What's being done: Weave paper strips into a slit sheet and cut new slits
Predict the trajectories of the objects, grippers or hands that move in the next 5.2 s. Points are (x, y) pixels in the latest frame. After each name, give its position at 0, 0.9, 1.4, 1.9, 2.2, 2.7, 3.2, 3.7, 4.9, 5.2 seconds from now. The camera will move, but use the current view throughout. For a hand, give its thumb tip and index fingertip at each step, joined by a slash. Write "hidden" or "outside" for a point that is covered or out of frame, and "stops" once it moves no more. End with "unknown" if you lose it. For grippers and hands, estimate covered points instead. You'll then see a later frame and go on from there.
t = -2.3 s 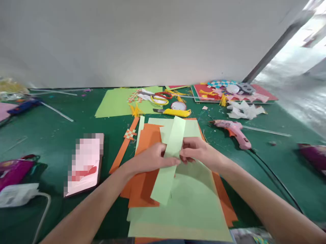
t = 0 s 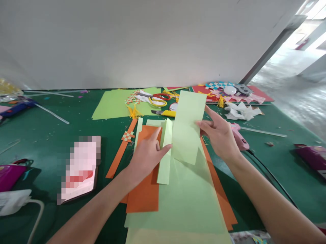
light green folded paper strip: (165, 153) (164, 140) stops
wide light green paper strip: (188, 128) (175, 143) (169, 140) (168, 141) (163, 139) (158, 144) (163, 154) (171, 165) stops
left hand: (171, 145)/(162, 127) (175, 141)/(175, 141) (175, 140)/(177, 148) (166, 139)/(170, 144) (163, 131)/(173, 131) (152, 126)/(166, 128) (170, 138)/(172, 138) (184, 161)/(184, 163) (185, 154)/(189, 169) (185, 153)/(188, 170)
right hand: (198, 122)/(201, 106) (182, 134)/(187, 137) (173, 145)/(175, 128) (175, 145)/(173, 136) (174, 149)/(174, 126) (175, 154)/(162, 139) (180, 139)/(176, 143) (174, 141)/(175, 151) (174, 143)/(178, 153) (175, 144)/(178, 153)

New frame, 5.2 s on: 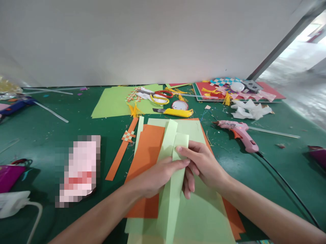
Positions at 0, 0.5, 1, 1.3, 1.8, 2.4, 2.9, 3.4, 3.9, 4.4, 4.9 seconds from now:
wide light green paper strip: (176, 178) (177, 179) (177, 179) (176, 180) (176, 181) (176, 181) (177, 183) (179, 183) (178, 183) (173, 181) (175, 186)
left hand: (191, 159)/(195, 179) (190, 159)/(199, 176) (188, 154)/(201, 173) (188, 154)/(197, 177) (190, 156)/(191, 190) (190, 156)/(192, 189) (193, 159)/(193, 194) (194, 160)/(202, 191) (192, 158)/(199, 191) (186, 154)/(202, 174) (190, 159)/(207, 184)
right hand: (180, 148)/(183, 159) (182, 142)/(185, 152) (181, 146)/(185, 157) (182, 146)/(184, 157) (183, 143)/(184, 153) (183, 143)/(184, 153) (181, 144)/(184, 154) (183, 143)/(187, 155) (182, 142)/(184, 153) (183, 144)/(191, 157) (180, 148)/(179, 156)

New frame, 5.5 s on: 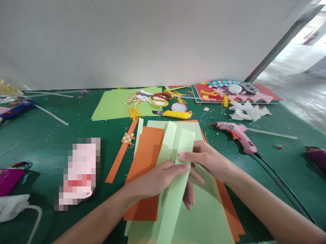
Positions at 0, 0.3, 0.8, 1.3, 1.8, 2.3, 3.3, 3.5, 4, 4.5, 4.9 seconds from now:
wide light green paper strip: (177, 180) (177, 180) (179, 179) (173, 173) (178, 177) (177, 176) (178, 170) (179, 170) (178, 166) (177, 156) (171, 148)
left hand: (190, 163)/(203, 195) (190, 162)/(207, 183) (190, 164)/(206, 192) (182, 155)/(200, 169) (188, 163)/(202, 190) (186, 160)/(201, 183) (188, 159)/(199, 191) (188, 160)/(201, 187) (188, 158)/(202, 175) (184, 151)/(198, 168) (179, 146)/(185, 138)
right hand: (178, 154)/(185, 164) (177, 158)/(188, 170) (180, 151)/(184, 159) (182, 152)/(189, 160) (190, 138)/(199, 143) (179, 152)/(185, 162) (178, 153)/(184, 164) (178, 153)/(184, 164) (179, 151)/(185, 161) (184, 143)/(193, 156) (179, 146)/(185, 159)

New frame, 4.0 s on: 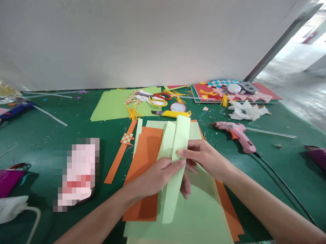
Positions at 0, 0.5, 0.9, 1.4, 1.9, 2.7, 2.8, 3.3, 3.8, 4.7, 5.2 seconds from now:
wide light green paper strip: (176, 167) (175, 157) (170, 148) (170, 152) (169, 151) (167, 149) (167, 149) (168, 148) (161, 144) (159, 142) (159, 135)
left hand: (186, 158)/(200, 175) (182, 152)/(196, 168) (177, 147)/(183, 138) (176, 145)/(185, 139) (174, 144)/(183, 138) (171, 142)/(181, 136) (171, 142)/(180, 136) (175, 145)/(185, 140) (166, 138)/(177, 134) (164, 136)/(174, 132) (168, 141)/(180, 140)
right hand: (177, 152)/(183, 161) (182, 144)/(192, 157) (177, 147)/(183, 160) (176, 151)/(185, 162) (172, 157)/(186, 168) (169, 163)/(185, 173) (169, 163)/(184, 173) (170, 161)/(184, 171) (167, 169)/(181, 177) (167, 173)/(182, 176) (168, 166)/(183, 176)

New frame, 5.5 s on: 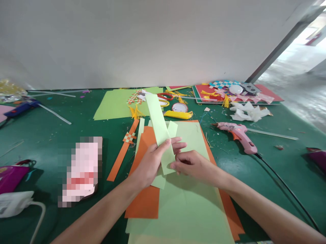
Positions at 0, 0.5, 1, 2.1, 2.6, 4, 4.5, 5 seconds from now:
wide light green paper strip: (161, 134) (162, 134) (166, 135) (187, 123) (192, 127) (192, 129) (190, 129) (192, 136)
left hand: (172, 139)/(181, 138) (170, 139)/(180, 137) (176, 142)/(187, 143) (182, 154)/(176, 164) (184, 154)/(179, 167) (184, 153)/(181, 167) (183, 152)/(169, 164) (186, 156)/(168, 164)
right hand: (170, 164)/(182, 175) (169, 173)/(185, 176) (172, 162)/(185, 169) (183, 157)/(183, 161) (191, 142)/(198, 146) (183, 153)/(183, 155) (186, 155)/(185, 157) (198, 138)/(201, 142)

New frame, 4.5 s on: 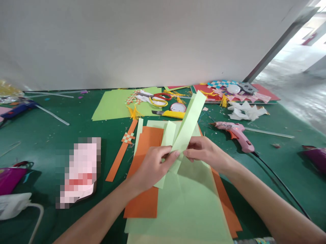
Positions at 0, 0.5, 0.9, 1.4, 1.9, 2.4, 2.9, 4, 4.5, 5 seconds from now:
wide light green paper strip: (187, 128) (189, 135) (178, 150) (181, 153) (178, 147) (180, 153) (178, 161) (172, 171) (171, 178) (170, 182)
left hand: (180, 152)/(166, 163) (183, 155)/(166, 164) (181, 152)/(180, 165) (182, 154)/(184, 164) (180, 153)/(177, 162) (182, 154)/(179, 167) (183, 155)/(172, 167) (180, 153)/(181, 165) (182, 155)/(166, 165) (183, 159)/(165, 165)
right hand: (183, 154)/(183, 157) (195, 137)/(198, 141) (182, 149)/(181, 152) (179, 151)/(179, 153) (181, 155)/(186, 157) (186, 144)/(192, 149) (189, 141)/(195, 144) (196, 134)/(189, 155) (185, 148)/(191, 153) (202, 125)/(204, 132)

